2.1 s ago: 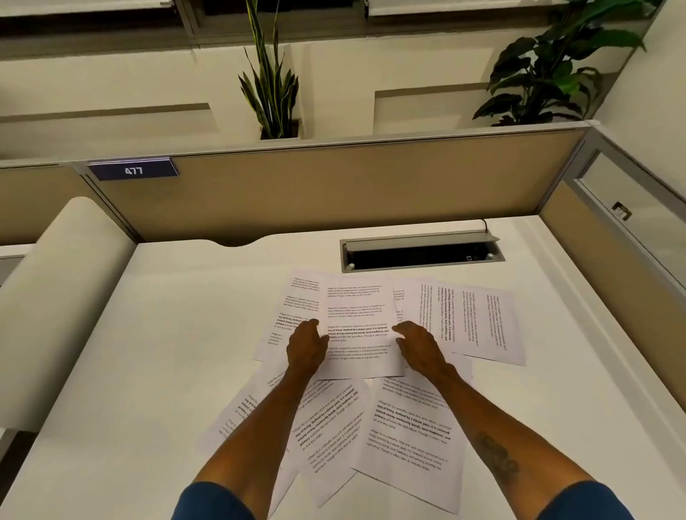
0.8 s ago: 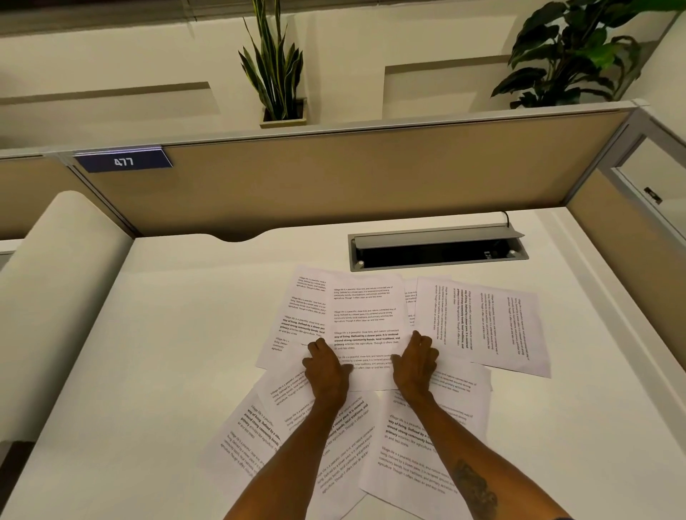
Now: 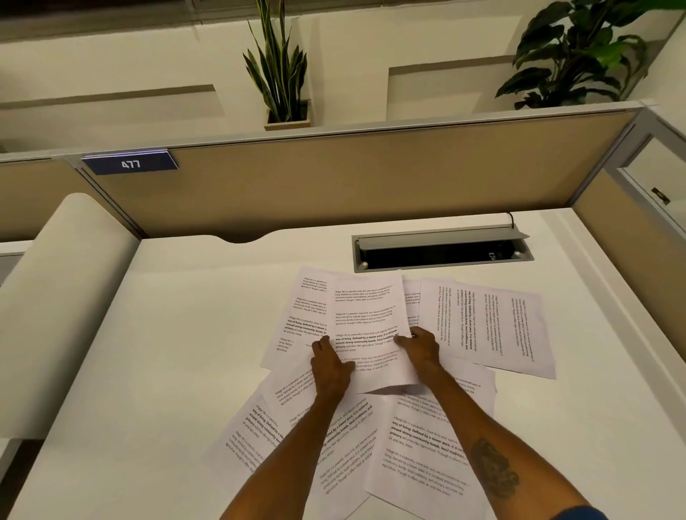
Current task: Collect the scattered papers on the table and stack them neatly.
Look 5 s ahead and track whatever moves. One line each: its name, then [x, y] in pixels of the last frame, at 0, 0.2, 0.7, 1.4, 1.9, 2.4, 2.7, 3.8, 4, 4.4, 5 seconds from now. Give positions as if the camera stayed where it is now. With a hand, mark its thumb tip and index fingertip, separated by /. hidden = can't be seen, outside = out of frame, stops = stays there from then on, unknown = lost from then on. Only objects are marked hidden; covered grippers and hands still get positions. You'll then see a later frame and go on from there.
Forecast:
printed paper sheet: [371, 331] [374, 328] [370, 347] [383, 377] [380, 381] [376, 386] [352, 383] [353, 385] [364, 386] [368, 393] [355, 382]
printed paper sheet: [333, 434] [333, 434] [333, 434] [328, 429] [330, 427] [322, 416] [289, 389] [354, 383] hidden hidden hidden
printed paper sheet: [273, 434] [273, 434] [273, 434] [273, 434] [273, 434] [273, 434] [273, 434] [273, 434] [286, 434] [288, 433] [283, 388]
left hand: [354, 361]/[327, 339] [347, 349]/[320, 336] [341, 362]/[338, 353] [303, 413]/[261, 418] [312, 435]/[270, 428] [295, 407]/[285, 400] [268, 384]/[267, 377] [273, 384]/[274, 373] [274, 410]/[251, 388] [276, 423]/[256, 397] [269, 376]/[273, 369]
right hand: [398, 340]/[402, 332] [403, 342]/[407, 330] [401, 372]/[400, 354] [411, 384]/[408, 367] [408, 390]/[404, 371] [404, 381]/[401, 366] [379, 385]/[376, 370] [382, 394]/[381, 372] [392, 397]/[392, 375] [395, 399]/[396, 379] [380, 383]/[379, 365]

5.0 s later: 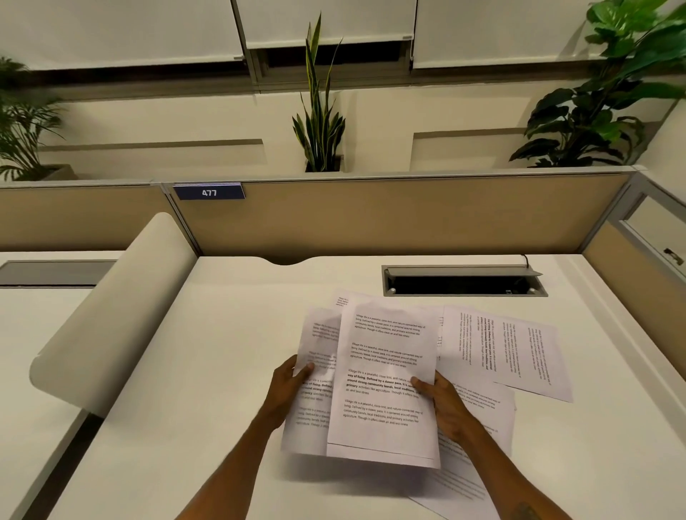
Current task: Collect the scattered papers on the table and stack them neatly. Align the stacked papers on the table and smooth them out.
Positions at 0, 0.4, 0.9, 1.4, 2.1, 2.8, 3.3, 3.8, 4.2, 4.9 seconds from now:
printed paper sheet: [387, 381] [385, 367] [376, 356] [369, 355] [375, 355] [376, 350] [388, 365] [389, 377] [392, 380] [388, 345]
printed paper sheet: [323, 383] [337, 369] hidden hidden hidden hidden hidden hidden hidden hidden
printed paper sheet: [462, 460] [462, 460] [462, 460] [462, 460] [462, 460] [462, 460] [461, 456] [460, 454] [469, 414] hidden
left hand: [316, 365]/[318, 362] [347, 352]/[351, 352] [339, 344]/[352, 347] [349, 373]/[346, 356] [354, 366]/[354, 354] [354, 358]/[356, 359] [364, 367]/[367, 368] [365, 378]/[368, 380] [367, 378]/[370, 380] [363, 353]/[362, 347]
right hand: [411, 381]/[409, 368] [407, 375]/[406, 361] [406, 358]/[404, 347] [397, 364]/[401, 345] [402, 355]/[406, 340] [416, 360]/[412, 352] [472, 435]/[516, 424] [482, 452]/[498, 437] [480, 408]/[477, 399] [421, 355]/[421, 342]

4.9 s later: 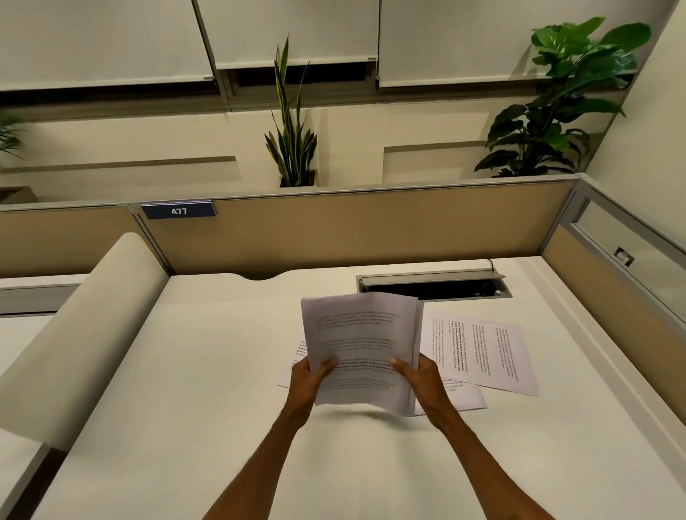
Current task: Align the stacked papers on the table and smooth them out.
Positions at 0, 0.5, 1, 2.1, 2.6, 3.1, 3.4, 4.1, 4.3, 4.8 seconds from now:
printed paper sheet: [360, 353] [358, 363] [372, 355] [397, 351] [398, 354] [398, 358] [388, 359] [355, 363] [353, 368] [349, 371]
printed paper sheet: [477, 352] [477, 352] [477, 352] [479, 352] [479, 354] [468, 341] [439, 347] hidden hidden hidden
left hand: [337, 361]/[336, 356] [336, 376]/[334, 366] [345, 358]/[348, 361] [372, 350]/[374, 356] [372, 353]/[374, 358] [370, 356]/[372, 360] [361, 358]/[362, 363] [333, 371]/[326, 355] [327, 377]/[323, 365] [326, 390]/[325, 373]
right hand: [392, 360]/[392, 348] [384, 377]/[384, 367] [399, 361]/[395, 350] [496, 384]/[530, 385] [497, 372]/[509, 378] [496, 352]/[495, 347] [458, 333]/[451, 329] [384, 354]/[382, 341] [381, 359]/[380, 347] [374, 384]/[373, 370]

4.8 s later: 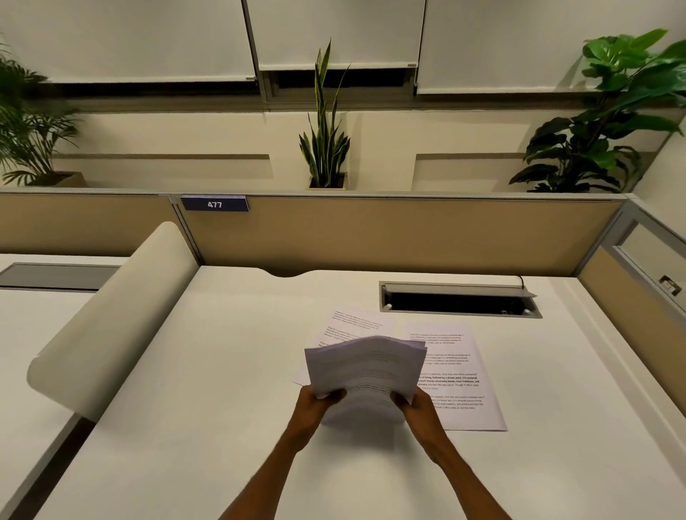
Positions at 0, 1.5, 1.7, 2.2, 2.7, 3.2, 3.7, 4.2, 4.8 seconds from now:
printed paper sheet: [367, 377] [387, 365] [389, 367] [391, 366] [388, 366] [399, 368] [401, 360] [404, 349] [415, 362]
printed paper sheet: [451, 376] [454, 372] [456, 372] [452, 375] [441, 365] hidden hidden hidden hidden
left hand: [343, 393]/[343, 376] [366, 370]/[368, 372] [366, 372]/[370, 374] [368, 372]/[369, 371] [365, 372]/[363, 361] [372, 375]/[367, 353] [381, 364]/[378, 355] [348, 333]/[346, 336] [337, 348]/[321, 334]
right hand: [392, 393]/[391, 379] [481, 395]/[497, 373] [475, 387]/[484, 377] [459, 392]/[454, 380] [439, 369]/[421, 366] [425, 378]/[427, 362] [427, 372]/[427, 361] [426, 359]/[428, 349] [435, 376]/[438, 363]

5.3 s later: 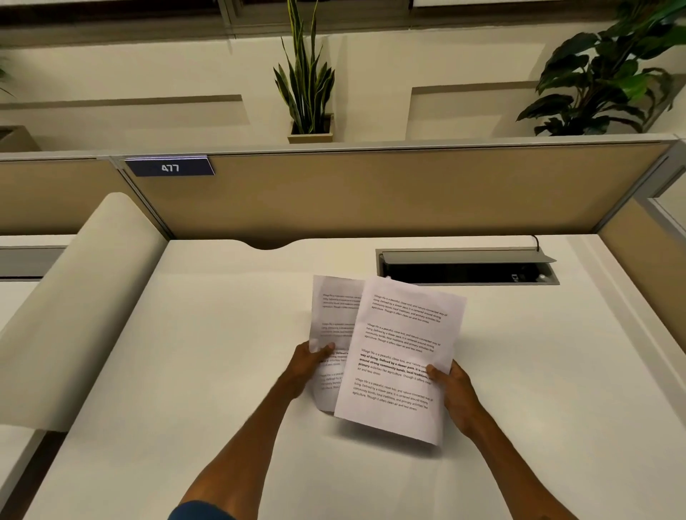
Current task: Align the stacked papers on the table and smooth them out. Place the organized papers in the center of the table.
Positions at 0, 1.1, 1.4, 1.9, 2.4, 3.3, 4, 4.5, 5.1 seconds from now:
printed paper sheet: [401, 358] [386, 381] [384, 382] [383, 370] [383, 370] [352, 336] [389, 398] [388, 380] [388, 383]
printed paper sheet: [340, 343] [317, 375] hidden hidden hidden hidden hidden hidden hidden
left hand: [335, 350]/[336, 349] [350, 395]/[346, 377] [351, 391]/[353, 377] [352, 384]/[356, 367] [353, 384]/[354, 364] [342, 355]/[333, 339] [323, 384]/[330, 374] [339, 406]/[340, 384] [341, 399]/[339, 376]
right hand: [426, 368]/[425, 354] [417, 387]/[420, 367] [413, 384]/[414, 365] [413, 372]/[409, 361] [413, 368]/[413, 354] [417, 388]/[414, 366] [434, 407]/[430, 387] [433, 390]/[434, 372] [432, 390]/[437, 370]

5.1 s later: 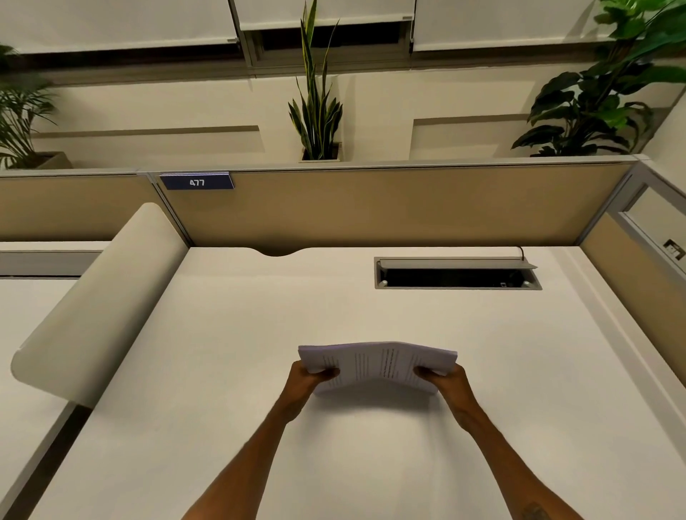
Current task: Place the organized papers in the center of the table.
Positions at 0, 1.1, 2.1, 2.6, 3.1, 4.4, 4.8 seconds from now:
printed paper sheet: [377, 363] [376, 359] [377, 356] [387, 340] [366, 338] [362, 362] [356, 357]
left hand: [335, 375]/[335, 357] [331, 368]/[331, 353] [330, 352]/[329, 345] [339, 340]/[341, 338] [350, 352]/[349, 345] [338, 367]/[331, 367] [316, 362]/[316, 359]
right hand: [417, 370]/[421, 353] [419, 363]/[423, 346] [425, 356]/[425, 348] [412, 373]/[413, 360] [414, 383]/[415, 370] [393, 381]/[394, 376] [395, 376]/[392, 366]

